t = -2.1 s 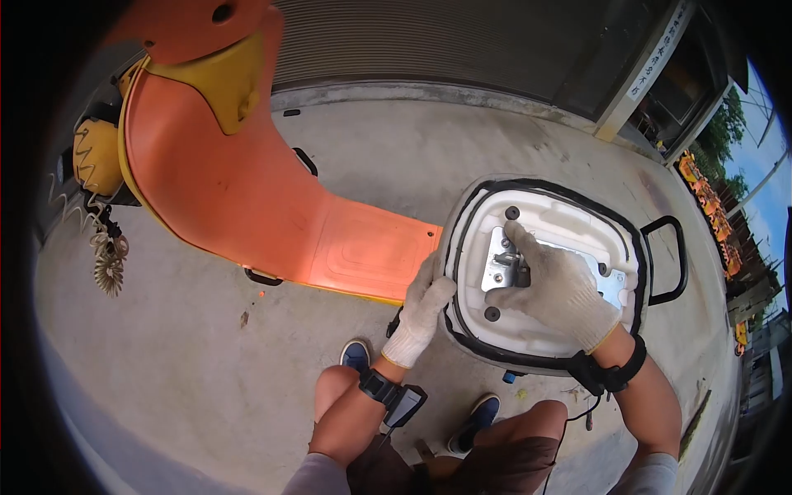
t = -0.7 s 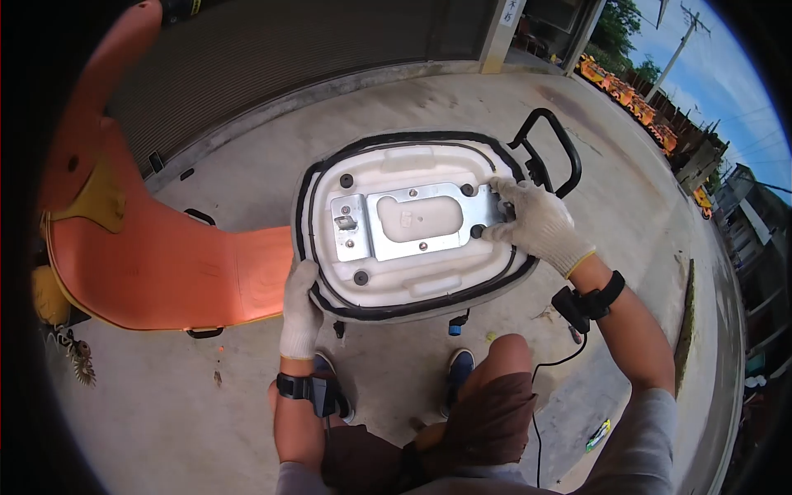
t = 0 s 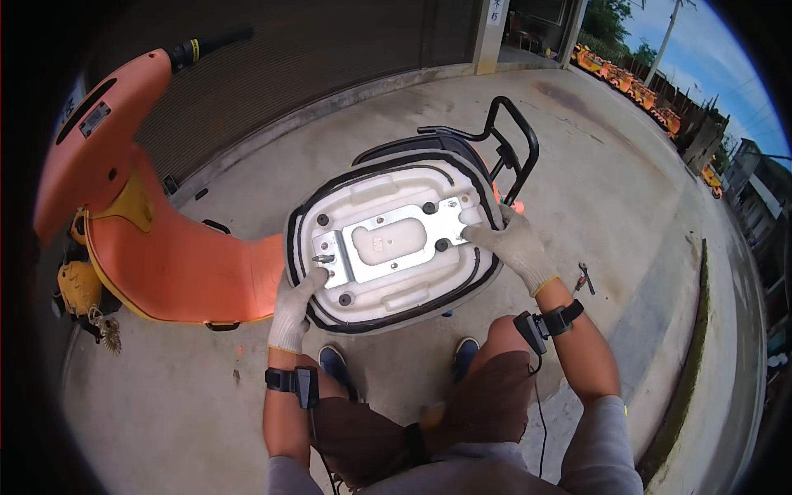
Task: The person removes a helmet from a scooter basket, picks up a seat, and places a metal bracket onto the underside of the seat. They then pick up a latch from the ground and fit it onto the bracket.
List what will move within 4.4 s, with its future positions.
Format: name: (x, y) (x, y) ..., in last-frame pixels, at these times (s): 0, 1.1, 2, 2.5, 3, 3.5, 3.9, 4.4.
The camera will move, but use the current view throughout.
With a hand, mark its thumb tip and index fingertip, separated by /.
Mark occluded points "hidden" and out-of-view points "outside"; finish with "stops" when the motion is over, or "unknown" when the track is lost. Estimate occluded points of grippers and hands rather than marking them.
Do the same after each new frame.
grey scooter seat with white underside and metal bracket: (390, 241) (394, 246) (394, 245) (389, 248) (392, 248) (391, 246) (392, 250) (348, 344)
left hand: (321, 270)/(311, 257) (325, 275)/(311, 261) (324, 273)/(311, 260) (326, 273)/(307, 261) (324, 276)/(308, 261) (325, 275)/(307, 262) (319, 273)/(304, 259) (290, 361)/(273, 329)
right hand: (467, 233)/(495, 214) (454, 201)/(485, 204) (454, 203)/(486, 198) (453, 204)/(486, 192) (454, 207)/(488, 195) (454, 207)/(484, 195) (457, 204)/(484, 201) (426, 319)/(432, 324)

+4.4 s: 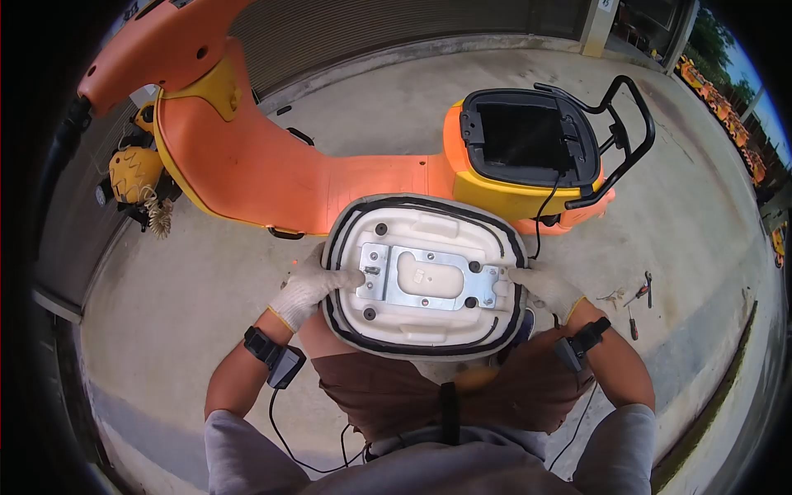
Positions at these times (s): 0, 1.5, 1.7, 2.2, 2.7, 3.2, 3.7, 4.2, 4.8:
grey scooter seat with white underside and metal bracket: (424, 276) (438, 308) (439, 308) (442, 306) (448, 303) (450, 306) (449, 306) (450, 306) (457, 299)
left hand: (359, 279)/(346, 243) (423, 303)/(392, 282) (432, 304)/(396, 278) (439, 301)/(405, 270) (445, 298)/(415, 266) (446, 302)/(415, 267) (448, 302)/(414, 271) (448, 305)/(418, 272) (467, 322)/(434, 267)
right hand: (509, 271)/(511, 279) (453, 309)/(463, 315) (452, 313)/(459, 316) (459, 308)/(461, 314) (461, 306)/(464, 312) (456, 320)/(460, 317) (458, 324)/(460, 317) (456, 326)/(462, 318) (473, 307)/(469, 307)

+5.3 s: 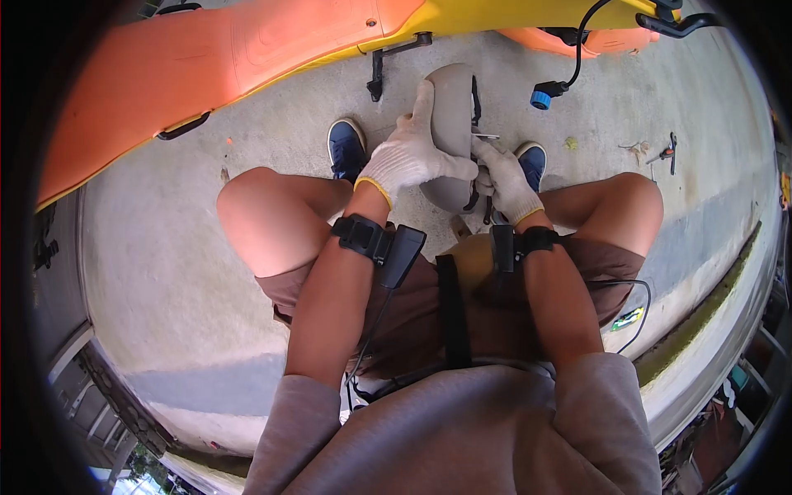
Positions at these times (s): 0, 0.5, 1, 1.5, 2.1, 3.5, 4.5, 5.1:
grey scooter seat with white underside and metal bracket: (450, 136) (454, 131) (462, 135) (476, 141) (465, 137) (440, 146) (415, 232) (457, 232)
small metal socket wrench: hidden hidden hidden (662, 241) (578, 314) (665, 230) (638, 187) (647, 171)
left hand: (468, 179)/(419, 86) (463, 166)/(412, 87) (474, 168)/(418, 83) (474, 163)/(424, 86) (453, 144)/(414, 89) (394, 144)/(361, 108) (227, 313)/(234, 326) (244, 308)/(255, 319)
right hand: (474, 138)/(474, 152) (468, 133)/(460, 144) (473, 138)/(457, 143) (716, 206)/(698, 170) (585, 300)/(579, 300) (664, 238)/(637, 229) (603, 230)/(626, 159) (605, 206)/(630, 168)

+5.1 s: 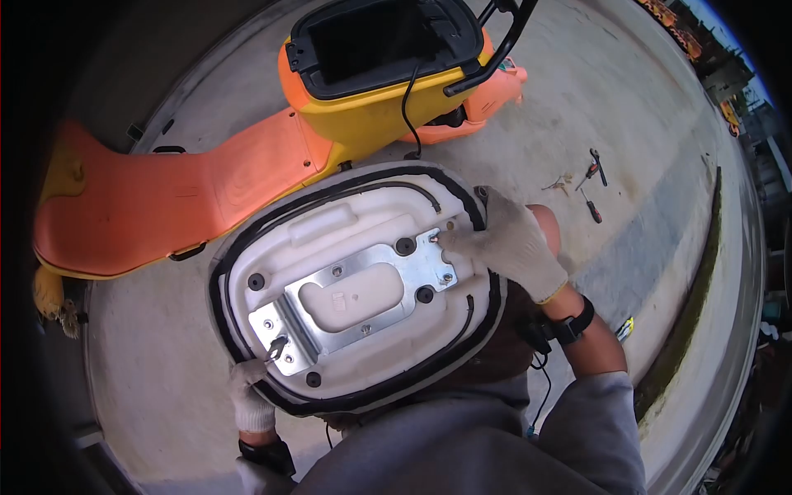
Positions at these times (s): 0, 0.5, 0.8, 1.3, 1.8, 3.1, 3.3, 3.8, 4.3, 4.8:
grey scooter seat with white underside and metal bracket: (356, 290) (353, 278) (354, 275) (354, 268) (358, 249) (317, 46) (310, 48) (305, 56) (358, 57) (351, 39)
small metal socket wrench: (481, 198) (493, 195) (499, 195) (493, 193) (524, 138) hidden hidden hidden hidden hidden
left hand: (243, 366)/(251, 373) (270, 331)/(248, 298) (273, 319)/(247, 291) (266, 312)/(248, 287) (232, 315)/(248, 280) (254, 125)/(230, 103) (245, 131)/(225, 107) (235, 149)/(198, 122) (225, 120)/(246, 106) (232, 98)/(263, 86)
right hand: (450, 239)/(475, 204) (455, 229)/(474, 197) (452, 236)/(481, 197) (449, 234)/(479, 191) (493, 147)/(499, 152) (504, 293)/(503, 296) (498, 283)/(499, 285) (498, 281)/(500, 285) (560, 271)/(563, 269) (559, 123)/(554, 115)

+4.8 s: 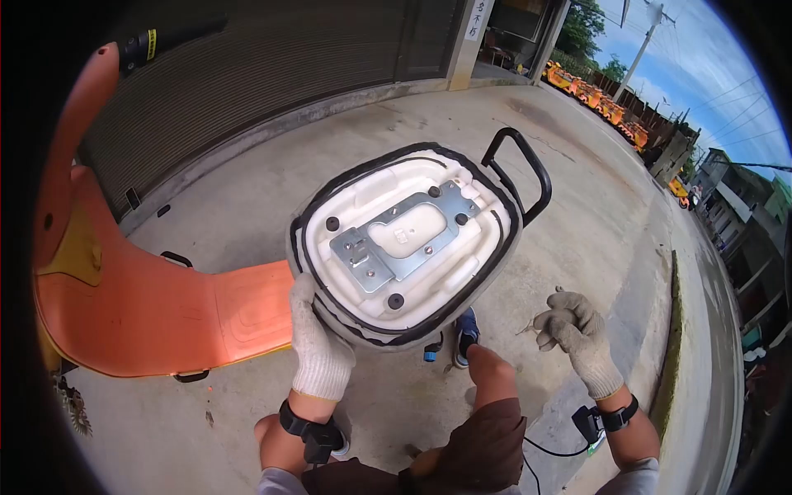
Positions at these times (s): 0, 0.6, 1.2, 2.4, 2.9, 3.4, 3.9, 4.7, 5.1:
grey scooter seat with white underside and metal bracket: (406, 244) (383, 249) (373, 251) (376, 253) (373, 256) (378, 255) (373, 256) (384, 253) (395, 248)
right hand: (554, 321)/(550, 313) (377, 266)/(366, 261) (379, 275)/(362, 264) (369, 275)/(370, 262) (366, 275)/(374, 263) (367, 275)/(376, 267) (375, 273)/(377, 264) (371, 272)/(373, 264) (376, 278)/(378, 267)

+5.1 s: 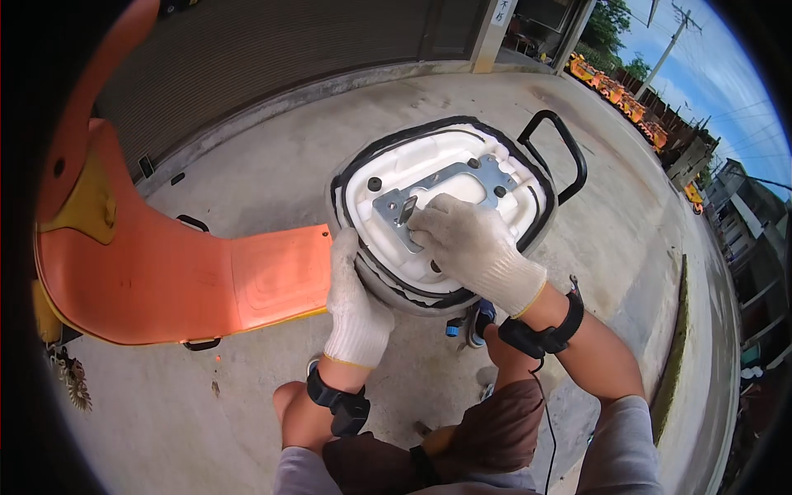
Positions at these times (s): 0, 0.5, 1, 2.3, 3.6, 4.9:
grey scooter seat with white underside and metal bracket: (441, 213) (434, 212) (438, 212) (434, 195) (439, 187) (440, 191)
left hand: (346, 230)/(364, 220) (368, 243)/(373, 228) (370, 245)/(372, 233) (330, 200)/(351, 200) (404, 212)/(351, 173) (387, 216)/(341, 182)
right hand: (421, 241)/(422, 231) (484, 200)/(480, 174) (455, 221)/(453, 171) (509, 183)/(504, 165) (517, 193)/(501, 160) (496, 202)/(502, 166)

